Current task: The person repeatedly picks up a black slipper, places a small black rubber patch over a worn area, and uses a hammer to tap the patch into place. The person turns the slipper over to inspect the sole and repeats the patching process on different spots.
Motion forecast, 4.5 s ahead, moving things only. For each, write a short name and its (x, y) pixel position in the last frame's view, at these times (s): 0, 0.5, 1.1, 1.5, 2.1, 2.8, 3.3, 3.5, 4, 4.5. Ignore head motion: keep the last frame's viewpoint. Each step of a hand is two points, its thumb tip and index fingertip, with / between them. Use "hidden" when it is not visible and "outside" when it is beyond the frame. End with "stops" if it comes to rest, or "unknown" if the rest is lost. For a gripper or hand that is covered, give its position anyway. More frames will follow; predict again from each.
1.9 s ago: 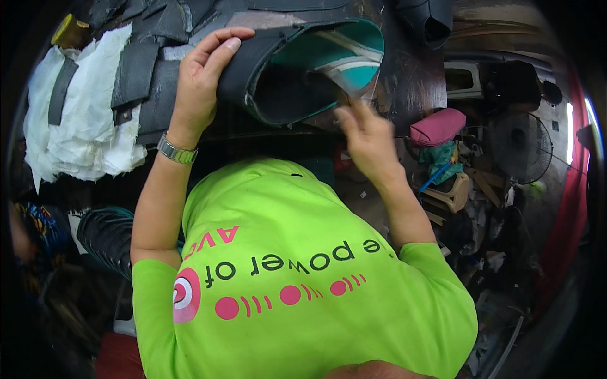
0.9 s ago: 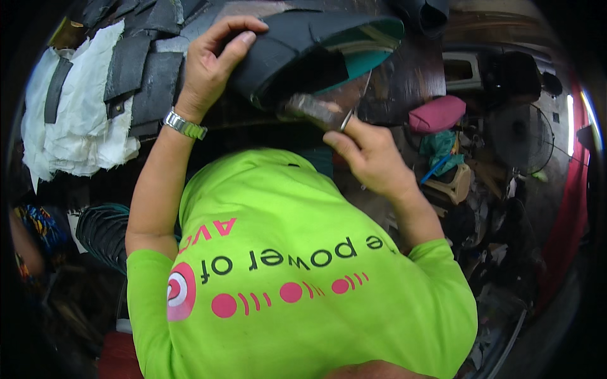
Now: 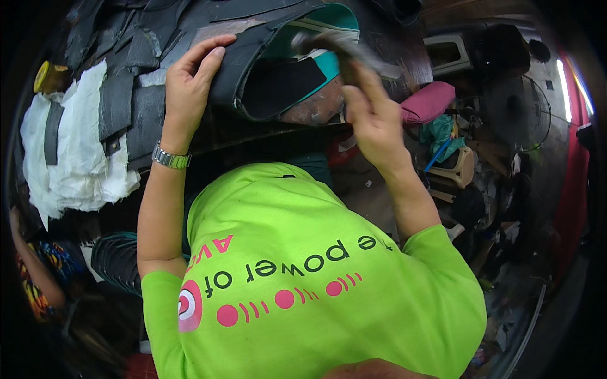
wooden-handled hammer: (343, 59) (378, 61) (383, 82) (383, 82) (383, 82) (383, 82) (383, 82) (383, 82) hidden hidden
assembled black shoe upper: (277, 59) (252, 44) (270, 92) (251, 95) (245, 95) (267, 76) outside outside outside outside
left hand: (220, 50)/(232, 41) (191, 56)/(198, 33) (194, 94)/(195, 70) (197, 88)/(220, 82) (195, 111)/(209, 97) (223, 66)/(251, 63) (236, 92)/(239, 81) (236, 97)/(239, 87) (247, 104)/(250, 95) (247, 102)/(252, 94)
right hand: (339, 96)/(339, 68) (376, 67)/(387, 55) (326, 75)/(306, 56) (307, 83)/(290, 80) (297, 103)/(279, 76) (302, 165)/(308, 135) (394, 33)/(403, 28) (388, 28)/(402, 17) outside outside

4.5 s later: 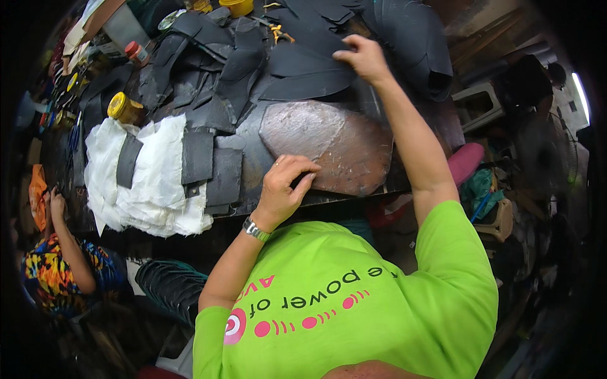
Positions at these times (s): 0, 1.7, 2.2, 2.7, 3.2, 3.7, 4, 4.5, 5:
notched black vamp piece with teal lining: (308, 66) (372, 198) (363, 223) (347, 216) (358, 201) (358, 179) stops
left hand: (309, 173)/(313, 167) (330, 175)/(331, 154) (221, 265)/(217, 248) (239, 254)/(239, 251) (329, 191)/(321, 180) (323, 174)/(315, 167) (323, 173)/(317, 164) stops
right hand: (333, 55)/(341, 45) (387, 166)/(383, 154) (384, 191)/(381, 176) (369, 186)/(367, 177) (353, 176)/(345, 163) (344, 164)/(342, 150) (343, 160)/(336, 146) (343, 160)/(333, 142) (343, 158)/(338, 136)

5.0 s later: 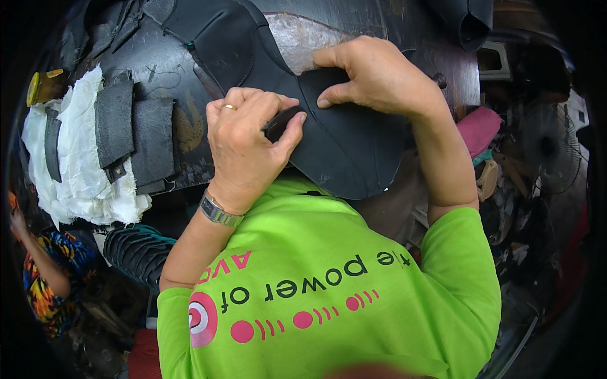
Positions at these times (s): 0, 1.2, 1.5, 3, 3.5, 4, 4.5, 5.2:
wooden-handled hammer: hidden hidden hidden (433, 115) (433, 115) (433, 115) (424, 112) (411, 109)
notched black vamp piece with teal lining: (346, 140) (350, 143) (341, 136) (304, 173) (302, 173) (301, 167) (338, 138) (341, 141)
long black shoe heel piece: (223, 40) (242, 36) (237, 33) (254, 54) (246, 55) (244, 58) (254, 32) (248, 28)
left hand: (295, 118)/(289, 108) (291, 114)/(286, 105) (294, 112)/(285, 101) (237, 139)/(220, 139) (231, 133)/(216, 142) (232, 122)/(224, 123) (268, 86)/(246, 84) (273, 80)/(253, 76)
right hand: (327, 99)/(322, 66) (305, 85)/(318, 74) (303, 81)/(306, 51) (282, 160)/(312, 125) (283, 160)/(306, 128) (284, 162)/(301, 121) (315, 94)/(328, 51) (409, 127)/(412, 93)

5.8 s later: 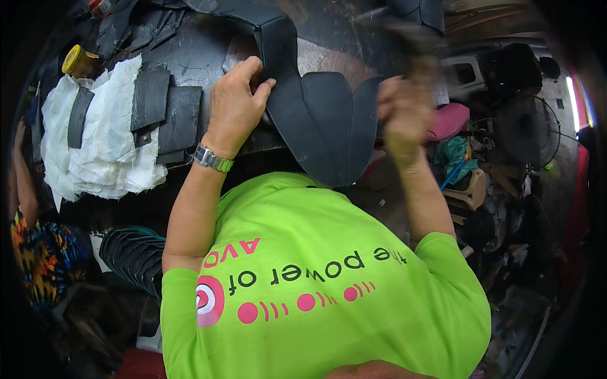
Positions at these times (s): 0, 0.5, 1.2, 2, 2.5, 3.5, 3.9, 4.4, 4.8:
wooden-handled hammer: (413, 52) (362, 69) (322, 104) (286, 83) (285, 87) (394, 61) hidden hidden hidden
notched black vamp piece with teal lining: (327, 128) (319, 128) (319, 136) (320, 137) (320, 135) (332, 125) (342, 147) (363, 223) (373, 248)
long black shoe heel piece: (273, 36) (271, 41) (274, 45) (267, 39) (265, 39) (268, 41) (241, 67) (239, 68) (282, 67)
left hand: (271, 82)/(259, 74) (271, 82)/(256, 77) (272, 79)/(254, 77) (262, 60)/(244, 61) (261, 60)/(246, 61) (284, 57)/(267, 15) (349, 112)/(325, 98) (345, 209)/(313, 176) (347, 244)/(318, 208)
right hand: (393, 85)/(394, 60) (342, 106)/(345, 77) (343, 121)/(339, 95) (299, 104)/(295, 81) (308, 100)/(306, 78) (387, 69)/(394, 57) (353, 15)/(339, 15) outside/(300, 8) outside

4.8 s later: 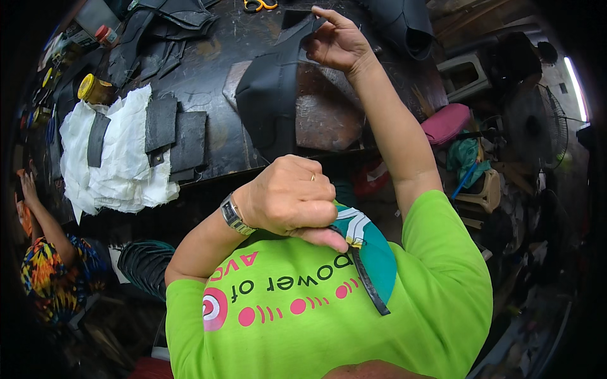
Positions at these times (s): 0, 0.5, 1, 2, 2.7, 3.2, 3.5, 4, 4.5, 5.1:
notched black vamp piece with teal lining: (365, 251) (313, 165) (293, 171) (303, 152) (297, 153) (302, 163) stops
long black shoe heel piece: (270, 90) (246, 80) (244, 84) (253, 89) (251, 92) (255, 94) (262, 94) (256, 97) (255, 100) (249, 103)
left hand: (338, 247)/(308, 214) (279, 89)/(272, 91) (249, 85)/(257, 89) (276, 108)/(251, 126) (269, 110)/(246, 130) (291, 139)/(278, 123) (290, 142)/(284, 122) (286, 144)/(281, 125) (284, 152)/(277, 128) (287, 152)/(267, 121)
right hand: (324, 10)/(296, 17) (291, 115)/(324, 42) (302, 188)/(297, 157) (308, 139)/(303, 123) (298, 140)/(294, 122) (301, 141)/(312, 116) (313, 136)/(322, 120) (303, 127)/(319, 122) (296, 115)/(307, 119) (288, 110)/(278, 106)

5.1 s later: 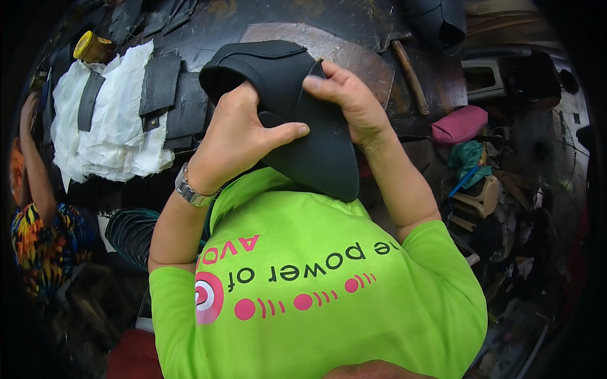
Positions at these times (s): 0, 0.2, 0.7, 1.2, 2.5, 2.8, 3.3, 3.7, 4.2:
wooden-handled hammer: (409, 74) (409, 74) (409, 74) (409, 74) (409, 74) (409, 74) (419, 49) (427, 30) (311, 63)
notched black vamp piece with teal lining: (318, 147) (318, 147) (310, 149) (305, 148) (320, 43) (314, 46) (314, 46) (312, 40) (317, 35)
long black shoe heel piece: (266, 68) (265, 71) (261, 72) (262, 71) (260, 90) (258, 104) (261, 91) (265, 88) (265, 86)
left hand: (302, 128)/(284, 90) (297, 135)/(268, 100) (276, 142)/(257, 132) (268, 134)/(255, 122) (272, 87)/(286, 74) (255, 113)/(269, 90) (224, 78)/(225, 60) (227, 74)/(231, 57) (231, 68)/(237, 53)
right hand: (311, 81)/(298, 76) (297, 95)/(285, 90) (291, 93)/(283, 89) (296, 99)/(285, 90) (324, 96)/(302, 79) (317, 104)/(298, 90) (388, 76)/(375, 40) (417, 64)/(427, 38) (332, 91)/(320, 61)

